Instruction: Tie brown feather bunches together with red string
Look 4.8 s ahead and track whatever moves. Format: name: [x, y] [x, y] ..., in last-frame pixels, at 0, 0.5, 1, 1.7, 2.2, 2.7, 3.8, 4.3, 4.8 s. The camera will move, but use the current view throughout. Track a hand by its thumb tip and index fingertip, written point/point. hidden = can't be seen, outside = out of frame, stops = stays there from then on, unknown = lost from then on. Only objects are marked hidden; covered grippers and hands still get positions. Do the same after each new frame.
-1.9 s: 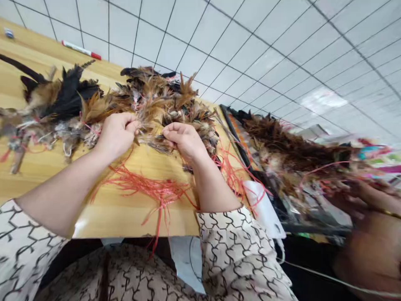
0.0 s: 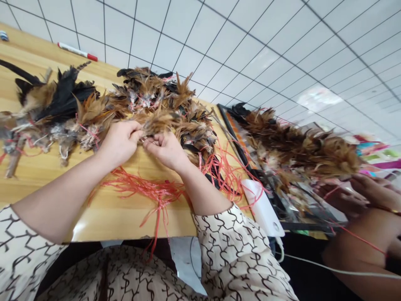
brown feather bunch: [158, 124] [159, 132] [134, 99] [144, 107] [156, 118] [136, 93] [151, 114] [157, 121] [127, 89]
left hand: [140, 132]/[141, 139] [139, 141]/[141, 147] [124, 114]/[126, 123] [134, 121]/[133, 130] [140, 129]/[144, 136] [124, 114]/[125, 125] [138, 128]/[139, 136] [141, 132]/[139, 140] [125, 106]/[125, 118]
right hand: [141, 143]/[145, 149] [139, 141]/[147, 146] [157, 124]/[154, 125] [160, 136]/[155, 133] [152, 132]/[151, 132] [155, 131]/[153, 133] [151, 132]/[147, 135] [152, 135]/[147, 135] [151, 134]/[156, 130]

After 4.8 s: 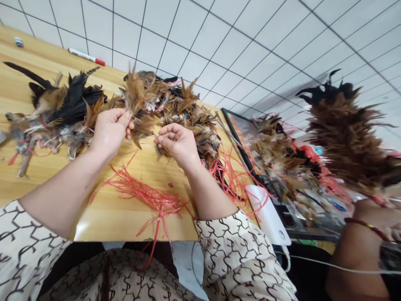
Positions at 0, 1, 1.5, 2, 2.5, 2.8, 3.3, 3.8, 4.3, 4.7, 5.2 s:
brown feather bunch: [134, 94] [167, 130] [171, 133] [137, 86] [135, 80] [133, 80] [136, 84] [139, 87] [152, 99] [165, 115] [157, 110]
left hand: [132, 110]/[131, 122] [146, 135]/[149, 142] [143, 142]/[149, 147] [129, 109]/[134, 115] [127, 107]/[132, 112] [127, 107]/[132, 111] [128, 108]/[132, 113] [130, 111]/[134, 116] [141, 120]/[147, 127] [147, 129]/[147, 139] [138, 124]/[139, 132]
right hand: [156, 137]/[161, 134] [145, 135]/[155, 138] [150, 135]/[155, 142] [155, 122]/[154, 118] [151, 117]/[152, 119] [158, 118]/[163, 116] [144, 130]/[138, 130] [157, 118]/[164, 121] [150, 131]/[160, 139] [153, 140]/[159, 138] [155, 132]/[164, 133]

